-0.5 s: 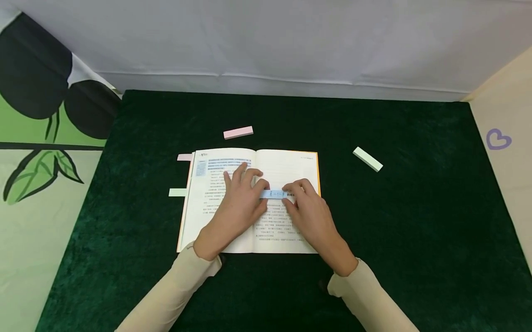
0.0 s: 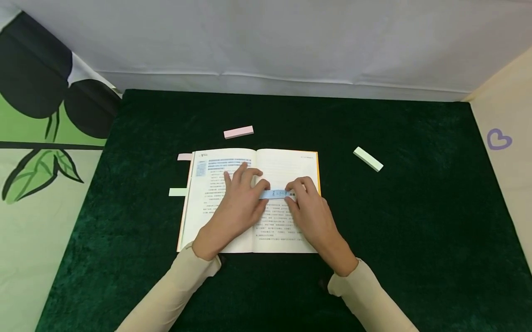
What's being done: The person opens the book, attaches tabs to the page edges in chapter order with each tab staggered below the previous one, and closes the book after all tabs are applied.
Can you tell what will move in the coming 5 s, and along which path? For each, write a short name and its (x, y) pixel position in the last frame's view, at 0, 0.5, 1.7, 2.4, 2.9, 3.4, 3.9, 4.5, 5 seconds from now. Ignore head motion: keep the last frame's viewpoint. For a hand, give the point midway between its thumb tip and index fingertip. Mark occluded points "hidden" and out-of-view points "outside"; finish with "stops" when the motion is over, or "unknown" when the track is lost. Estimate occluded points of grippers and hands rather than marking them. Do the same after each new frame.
single blue sticky tab: hidden (277, 194) (277, 196) (277, 198) (280, 196) (288, 194) (294, 188) (305, 175) (312, 164)
right hand: (279, 194) (277, 197) (277, 200) (278, 201) (284, 202) (296, 196) (299, 187) (309, 174) (315, 162)

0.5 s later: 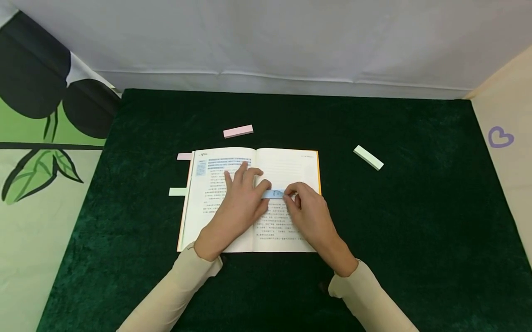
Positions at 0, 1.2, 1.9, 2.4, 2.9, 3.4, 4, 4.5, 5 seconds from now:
single blue sticky tab: (277, 194) (277, 196) (277, 197) (280, 195) (287, 193) (294, 187) (305, 174) (312, 164) (317, 162)
right hand: (277, 197) (277, 199) (278, 201) (284, 201) (296, 195) (299, 186) (309, 173) (315, 161) (321, 158)

